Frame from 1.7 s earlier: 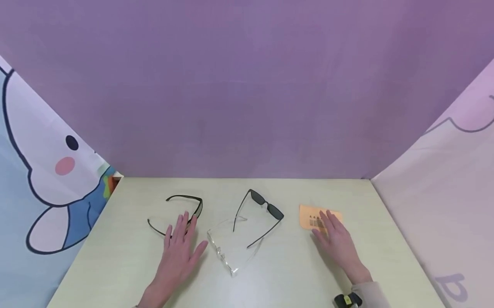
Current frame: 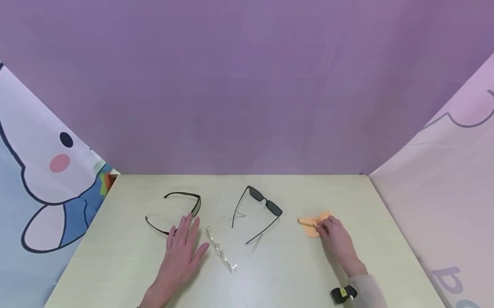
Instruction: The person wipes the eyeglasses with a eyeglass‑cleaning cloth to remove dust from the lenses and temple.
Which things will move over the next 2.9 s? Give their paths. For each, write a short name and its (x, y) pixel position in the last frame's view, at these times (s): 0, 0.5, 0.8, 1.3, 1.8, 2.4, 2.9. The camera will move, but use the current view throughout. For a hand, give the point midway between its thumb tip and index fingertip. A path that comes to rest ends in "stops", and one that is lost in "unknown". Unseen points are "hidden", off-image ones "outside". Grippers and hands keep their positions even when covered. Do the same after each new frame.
black sunglasses with yellow mirrored lenses: (191, 214) (191, 214) (191, 214) (189, 216) (189, 218) (197, 209) (210, 205)
orange eyeglass-cleaning cloth: (316, 224) (311, 226) (308, 224) (305, 226) (301, 231) (289, 228) (275, 227)
left hand: (201, 231) (192, 228) (181, 229) (175, 235) (173, 238) (181, 233) (195, 231)
right hand: (316, 229) (314, 228) (313, 224) (309, 226) (305, 229) (294, 225) (280, 222)

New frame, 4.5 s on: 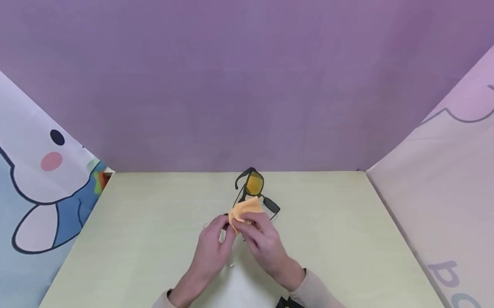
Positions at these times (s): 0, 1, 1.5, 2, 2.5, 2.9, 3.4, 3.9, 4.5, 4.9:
black sunglasses with yellow mirrored lenses: (245, 198) (246, 196) (245, 196) (247, 199) (247, 199) (246, 199) (247, 200) (242, 199) (249, 207) (246, 210)
orange eyeglass-cleaning cloth: (245, 212) (247, 210) (248, 209) (254, 205) (254, 204) (251, 210) (255, 206) (245, 213) (263, 194) (257, 198)
left hand: (235, 226) (238, 224) (238, 226) (240, 228) (239, 229) (238, 229) (239, 230) (236, 229) (238, 235) (233, 239)
right hand: (238, 222) (243, 218) (243, 218) (247, 214) (247, 212) (246, 218) (250, 214) (241, 222) (263, 197) (255, 204)

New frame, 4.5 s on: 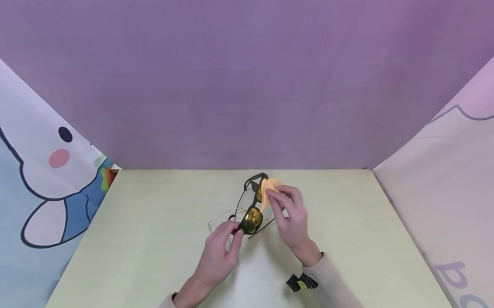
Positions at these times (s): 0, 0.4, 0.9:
right hand: (268, 195) (261, 201) (259, 204)

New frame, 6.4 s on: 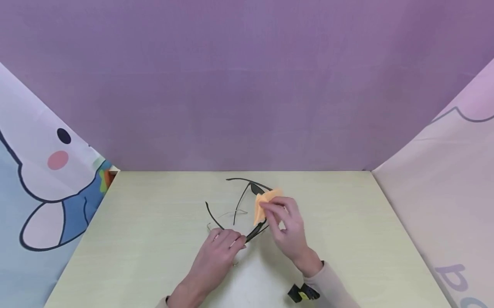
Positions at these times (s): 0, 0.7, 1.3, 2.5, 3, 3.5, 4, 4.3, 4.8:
orange eyeglass-cleaning cloth: (265, 204) (250, 224) (250, 223) (255, 227) (254, 227) (253, 230) (251, 230) (254, 226) (254, 227)
left hand: (242, 243) (243, 237) (242, 235) (243, 235) (242, 232) (241, 236) stops
right hand: (262, 208) (250, 222) (248, 222) (250, 225) (250, 224) (248, 229) stops

